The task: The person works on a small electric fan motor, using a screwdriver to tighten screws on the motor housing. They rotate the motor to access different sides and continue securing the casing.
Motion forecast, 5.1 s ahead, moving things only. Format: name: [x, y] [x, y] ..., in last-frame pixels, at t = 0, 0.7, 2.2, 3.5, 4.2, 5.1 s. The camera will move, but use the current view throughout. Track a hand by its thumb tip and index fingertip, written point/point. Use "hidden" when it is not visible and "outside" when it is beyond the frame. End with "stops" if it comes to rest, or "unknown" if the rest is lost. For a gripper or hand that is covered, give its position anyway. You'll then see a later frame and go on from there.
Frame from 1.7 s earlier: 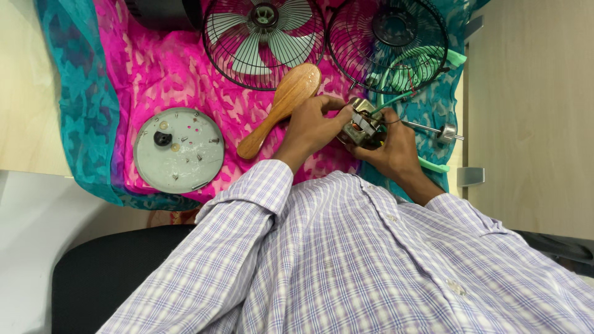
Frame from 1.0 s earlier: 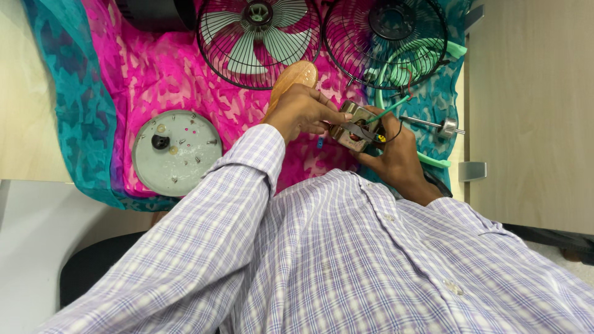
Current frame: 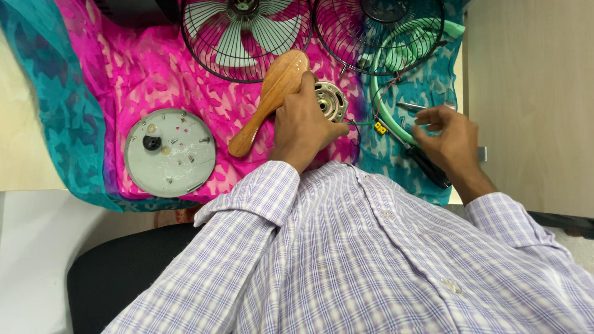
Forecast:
small metal fan motor with wires: [327, 102] [321, 110] [321, 113] stops
black-handled screwdriver: [427, 165] [423, 155] [399, 75] [385, 77] [381, 71] [365, 74]
left hand: [346, 130]/[312, 79] [341, 131]/[303, 85] [331, 146]/[313, 89] [331, 146]/[312, 91] [331, 146]/[312, 90] [349, 146]/[314, 85]
right hand: [412, 131]/[419, 116] [405, 157]/[418, 145] [404, 67]/[425, 43] [387, 69]/[408, 44] [383, 64]/[405, 40] [352, 58]/[365, 29]

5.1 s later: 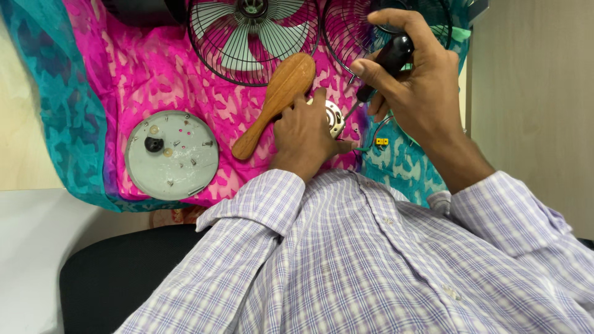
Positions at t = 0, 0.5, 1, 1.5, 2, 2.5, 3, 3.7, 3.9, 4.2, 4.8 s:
small metal fan motor with wires: [325, 120] [325, 116] [323, 123] [325, 132] stops
left hand: [352, 151]/[319, 89] [343, 135]/[333, 96] [367, 108]/[364, 99] [356, 112]/[359, 88] [351, 104]/[356, 92] [354, 109]/[357, 97] [353, 107]/[358, 93] [355, 107]/[360, 93] [354, 108]/[358, 94] [354, 108]/[361, 99] [347, 110]/[357, 97]
right hand: [361, 63]/[375, 35] [366, 52]/[402, 38] [387, 68]/[386, 39] [371, 56]/[390, 49] [387, 64]/[392, 37] [369, 59]/[392, 38] [373, 58]/[391, 40] [378, 57]/[396, 39] [380, 58]/[400, 54] [378, 73]/[380, 31] [382, 70]/[376, 27]

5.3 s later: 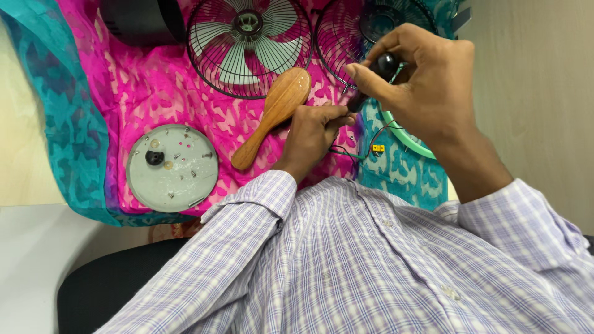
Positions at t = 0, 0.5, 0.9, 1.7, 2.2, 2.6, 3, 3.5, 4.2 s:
small metal fan motor with wires: [321, 135] [319, 137] [320, 133] [322, 134] [317, 136] [321, 131] [321, 131] [323, 134] [346, 136]
black-handled screwdriver: [364, 92] [367, 90] [362, 86] [362, 85] [358, 94] [359, 88] [413, 94] [419, 114] [415, 130]
left hand: [347, 117]/[352, 108] [345, 117]/[349, 103] [337, 112]/[346, 101] [343, 115]/[352, 108] [343, 118]/[350, 114] [344, 117]/[350, 107] [336, 142]/[329, 106] [334, 127]/[322, 105] [356, 132]/[345, 100]
right hand: [360, 68]/[379, 55] [374, 72]/[376, 49] [371, 79]/[366, 47] [355, 72]/[366, 43] [365, 83]/[369, 58] [349, 68]/[374, 49] [431, 72]/[444, 68] [448, 85]/[454, 75] [366, 116]/[383, 109]

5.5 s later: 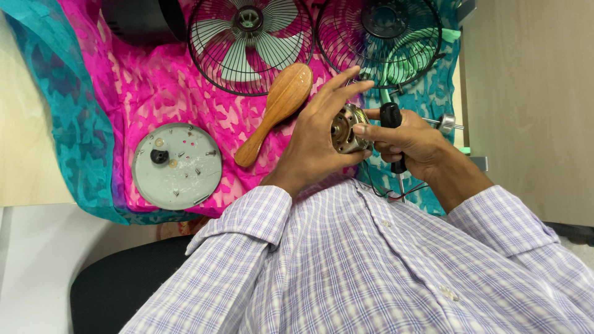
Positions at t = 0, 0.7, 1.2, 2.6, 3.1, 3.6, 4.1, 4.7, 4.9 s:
small metal fan motor with wires: [349, 129] [402, 102] [373, 121] [313, 144] [311, 146] stops
black-handled screwdriver: [395, 148] [401, 162] [406, 148] [403, 108] [384, 104] [378, 102] [369, 102] [339, 100] [337, 97]
left hand: [368, 157]/[371, 85] [370, 135]/[345, 92] [362, 107]/[353, 104] [326, 127]/[318, 121] [325, 131]/[324, 127] [325, 132]/[324, 125] [325, 133]/[321, 124] [330, 123]/[333, 114] [319, 121]/[323, 113]
right hand: [361, 127]/[355, 120] [443, 95]/[401, 100] [402, 116]/[383, 109] [427, 78]/[429, 78] [408, 81]/[414, 76] [397, 76]/[406, 70] [375, 78]/[389, 66] [342, 91]/[329, 66] [340, 91]/[331, 62]

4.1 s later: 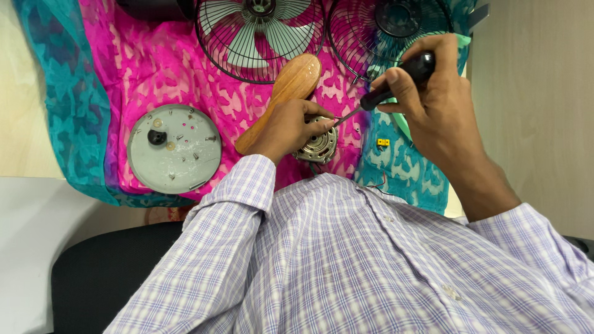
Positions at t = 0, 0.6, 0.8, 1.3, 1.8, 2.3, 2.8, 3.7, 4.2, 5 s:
small metal fan motor with wires: [316, 140] [316, 142] [315, 139] [319, 116] [320, 134] [320, 134] [320, 133] [321, 131] [318, 131] [315, 120]
black-handled screwdriver: [383, 94] [354, 88] [351, 85] [376, 91] [393, 92] [393, 91] [388, 88] [365, 81] [379, 83] [366, 72]
left hand: [332, 125]/[329, 116] [338, 115]/[341, 106] [327, 112]/[331, 105] [345, 125]/[314, 88] [328, 155]/[333, 93] [327, 155]/[335, 100] [328, 155]/[336, 100] [328, 155]/[339, 102] [326, 154]/[339, 103] [342, 129]/[336, 106]
right hand: [391, 69]/[407, 58] [357, 79]/[347, 52] [355, 80]/[349, 48] [381, 88]/[388, 67] [414, 81]/[422, 57] [414, 74]/[424, 52] [409, 70]/[416, 48] [360, 55]/[380, 43] [392, 57]/[403, 46] [379, 54]/[380, 27]

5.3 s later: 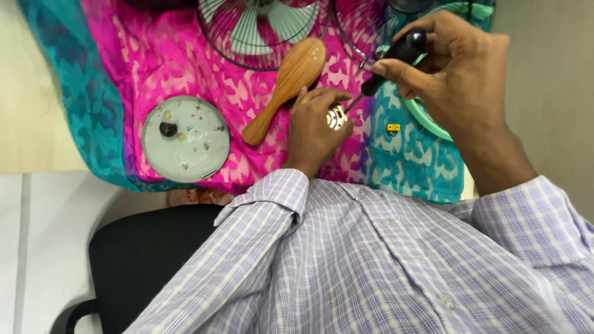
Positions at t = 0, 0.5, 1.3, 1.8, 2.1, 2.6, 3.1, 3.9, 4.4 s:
left hand: [354, 122]/[348, 98] [356, 114]/[348, 109] [360, 109]/[351, 106] [360, 114]/[350, 111] [360, 116]/[352, 111] [360, 116]/[352, 111] [362, 116]/[354, 108] [363, 115]/[355, 110] [360, 121]/[351, 106]
right hand: [383, 65]/[405, 47] [391, 63]/[392, 40] [387, 62]/[369, 28] [376, 64]/[381, 42] [388, 72]/[394, 41] [394, 73]/[380, 44] [386, 56]/[405, 42] [392, 61]/[392, 38] [397, 50]/[429, 36]

